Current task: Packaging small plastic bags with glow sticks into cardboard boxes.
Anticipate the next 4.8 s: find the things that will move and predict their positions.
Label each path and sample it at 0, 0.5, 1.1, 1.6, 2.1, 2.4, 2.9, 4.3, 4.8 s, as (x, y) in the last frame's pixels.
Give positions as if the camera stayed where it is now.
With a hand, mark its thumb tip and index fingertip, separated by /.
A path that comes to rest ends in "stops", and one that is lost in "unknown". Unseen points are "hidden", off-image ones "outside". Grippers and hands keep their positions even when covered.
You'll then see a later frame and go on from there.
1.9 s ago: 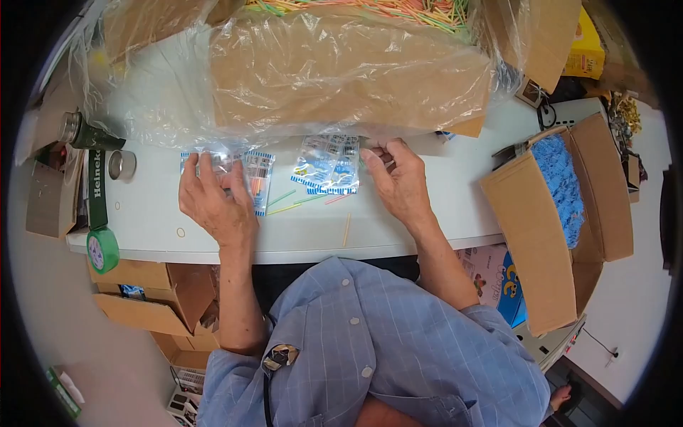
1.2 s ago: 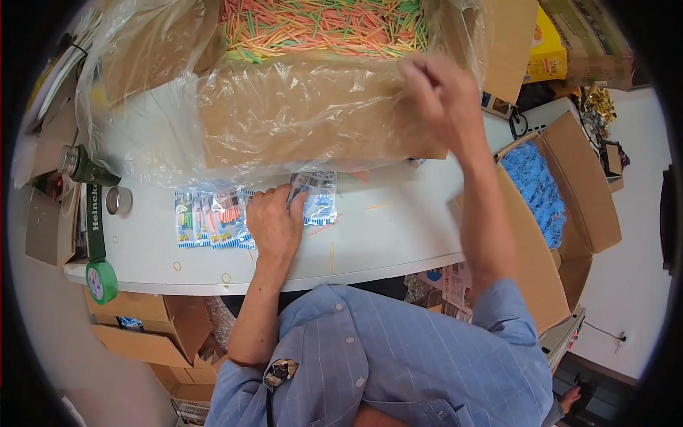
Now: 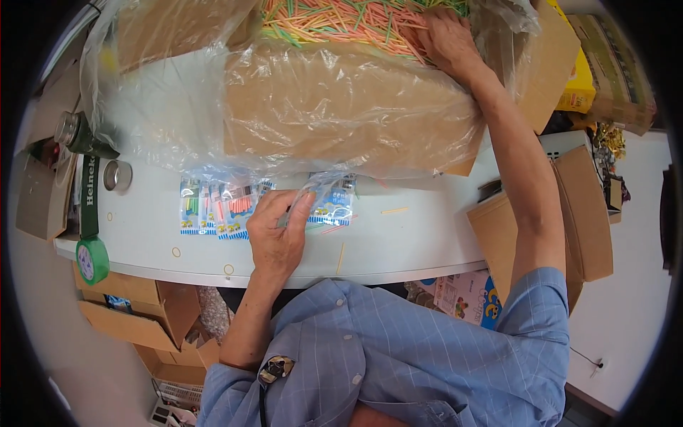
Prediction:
small blue and clear plastic bag: (309, 193) (280, 171) (409, 169) (356, 170) (322, 185) (327, 192) (314, 200) (345, 231) (354, 244)
bunch of pink glow sticks: (418, 32) (455, 24) (375, 238) (410, 196) (400, 200) (402, 201) (408, 190) (398, 201) (398, 198)
left hand: (310, 201)/(305, 195) (265, 189)/(272, 176) (400, 166)/(395, 172) (344, 173)/(354, 171) (305, 187)/(316, 180) (315, 191)/(321, 186) (302, 196)/(304, 193) (341, 227)/(344, 223) (345, 235)/(349, 233)
right hand: (416, 29)/(421, 19) (448, 26)/(436, 27) (367, 219)/(354, 232) (393, 196)/(386, 196) (392, 198)/(388, 192) (391, 197)/(387, 190) (397, 185)/(393, 178) (414, 180)/(397, 177) (419, 175)/(401, 171)

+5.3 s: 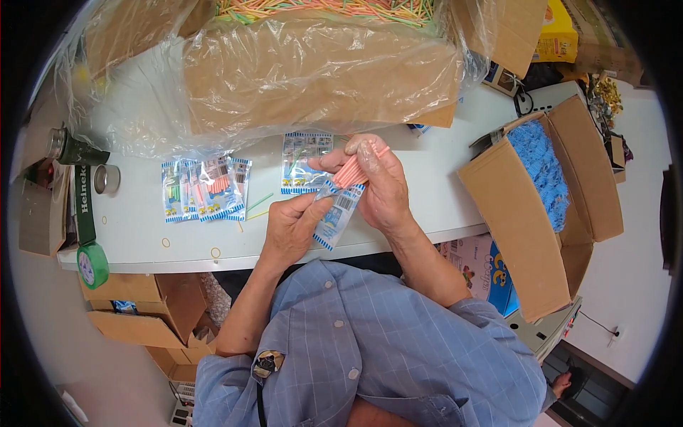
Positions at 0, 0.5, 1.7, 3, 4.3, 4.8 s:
small blue and clear plastic bag: (336, 213) (334, 209) (302, 203) (229, 191) hidden hidden
bunch of pink glow sticks: (355, 169) (343, 175) (306, 197) (229, 190) hidden hidden
stack of filled glow stick bags: (206, 189) (206, 189) (206, 189) (195, 188) (191, 206) (186, 211)
left hand: (328, 204)/(335, 200) (328, 200)/(335, 196) (309, 214)/(295, 192) (206, 180)/(175, 174) (221, 209)/(180, 183) (224, 214)/(171, 185)
right hand: (369, 145)/(348, 149) (353, 150)/(333, 160) (325, 205)/(319, 186) (232, 195)/(250, 185) (221, 210)/(187, 170) (227, 213)/(193, 177)

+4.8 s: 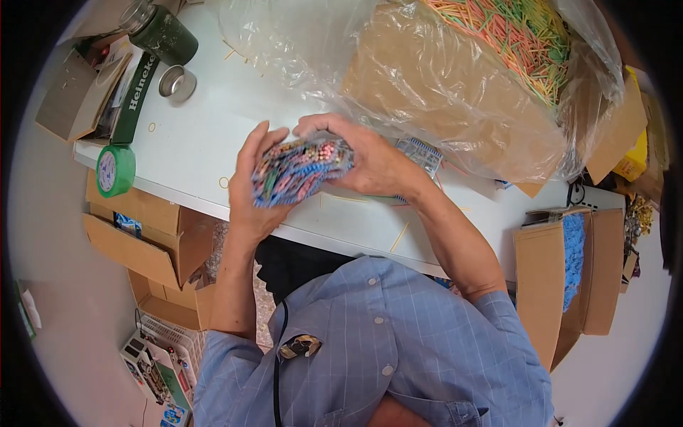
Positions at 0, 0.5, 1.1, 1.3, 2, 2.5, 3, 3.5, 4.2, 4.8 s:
stack of filled glow stick bags: (300, 170) (300, 171) (295, 187) (343, 205) (602, 297) (572, 311) (563, 287) (562, 294) (561, 291) (563, 301)
left hand: (315, 184)/(271, 127) (313, 190)/(274, 133) (299, 194)/(276, 156) (348, 221)/(340, 168) (577, 308)/(628, 257) (565, 256)/(575, 226) (559, 255)/(556, 230) (560, 257)/(556, 233) stops
right hand: (322, 185)/(304, 133) (321, 186)/(300, 140) (305, 215)/(315, 165) (391, 249)/(421, 177) (587, 300)/(607, 288) (578, 307)/(585, 307) (575, 279)/(574, 288) (581, 288)/(564, 285) (572, 282)/(570, 285) (586, 295)/(578, 305)

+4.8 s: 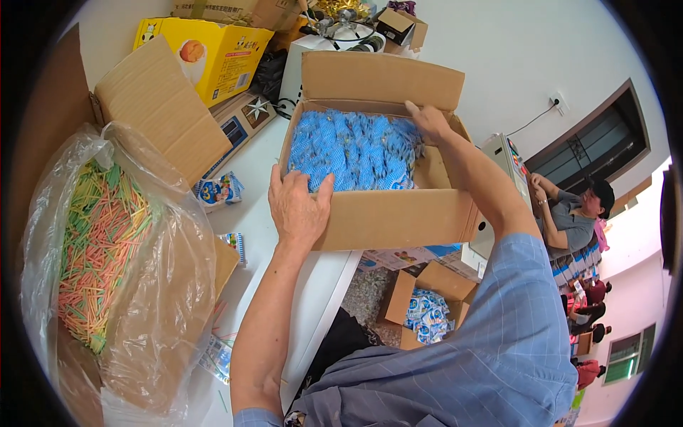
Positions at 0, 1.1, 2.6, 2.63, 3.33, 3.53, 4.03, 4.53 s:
left hand: (329, 182)/(306, 179) (227, 404)/(221, 400) (219, 420)/(216, 417) (219, 420)/(216, 417) (222, 418)/(220, 415) (223, 417)/(220, 416) (220, 417)/(217, 415) (189, 421)/(164, 412)
right hand: (404, 105)/(416, 112) (153, 225)/(152, 216) (100, 244)/(96, 233) (89, 248)/(85, 238) (61, 261)/(57, 250) (54, 276)/(44, 266) (51, 260)/(45, 255) (177, 391)/(196, 392)

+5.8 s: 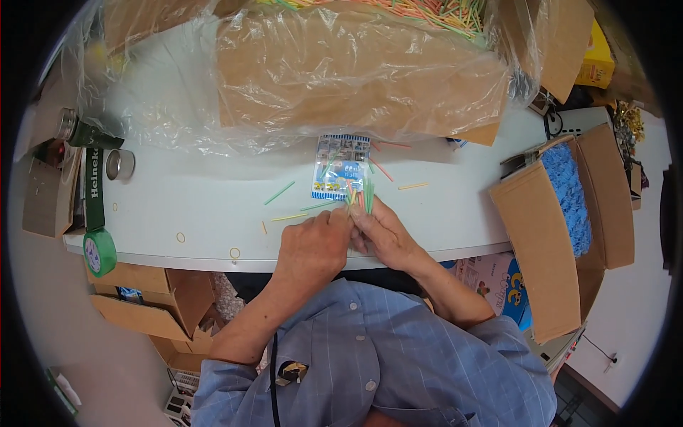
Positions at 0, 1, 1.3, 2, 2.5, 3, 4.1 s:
stack of empty blue and clear plastic bags: (341, 167) (314, 166) (294, 163) (293, 164) (293, 164) (289, 163) (301, 164)
bunch of green, yellow and pink glow sticks: (362, 197) (439, 168) (460, 172) (387, 214) (383, 224) (447, 177) (439, 189)
left hand: (347, 225)/(338, 228) (310, 157)/(298, 149) (291, 160)/(272, 138) (394, 255)/(398, 166) (389, 256)/(397, 174) (280, 159)/(247, 149) (234, 160)/(232, 154)
right hand: (358, 208)/(341, 209) (423, 171)/(413, 169) (458, 171)/(450, 168) (384, 204)/(362, 207) (376, 218)/(361, 225) (441, 171)/(436, 167) (442, 172)/(434, 177)

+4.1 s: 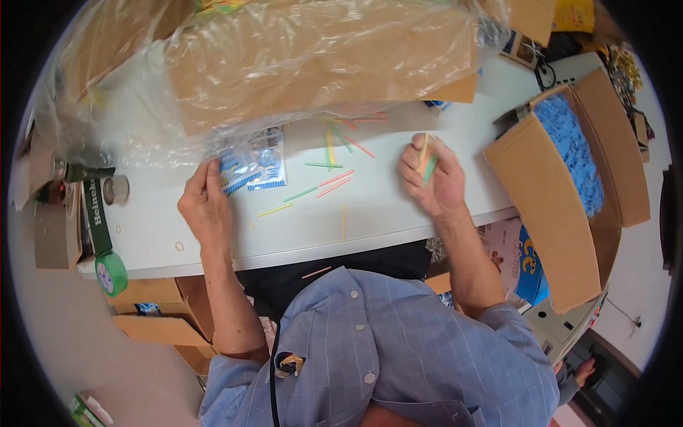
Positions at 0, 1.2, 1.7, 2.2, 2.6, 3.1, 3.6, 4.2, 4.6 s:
bunch of green, yellow and pink glow sticks: (426, 159) (425, 144) (419, 149) (398, 173) (393, 175) (375, 187) (346, 213) (432, 170) (428, 170)
small blue and clear plastic bag: (237, 171) (238, 170) (259, 193) (341, 221) (356, 227) (354, 225) (344, 216) (433, 166) (427, 167)
small blue and clear plastic bag: hidden hidden (235, 168) (235, 168) (235, 168) (235, 168) (235, 168) (225, 164) (214, 172)
left hand: (216, 164)/(214, 159) (227, 156)/(227, 160) (247, 182)/(255, 181) (332, 209)/(336, 206) (345, 222)/(349, 213) (345, 217)/(349, 208) (331, 207)/(335, 195) (240, 163)/(208, 162) (232, 166)/(217, 165)
right hand: (426, 141)/(418, 147) (424, 132)/(417, 131) (436, 127)/(427, 124) (418, 139)/(407, 138) (421, 142)/(402, 141) (388, 161)/(371, 160) (360, 207)/(348, 158) (441, 154)/(448, 139) (444, 75)/(445, 61)

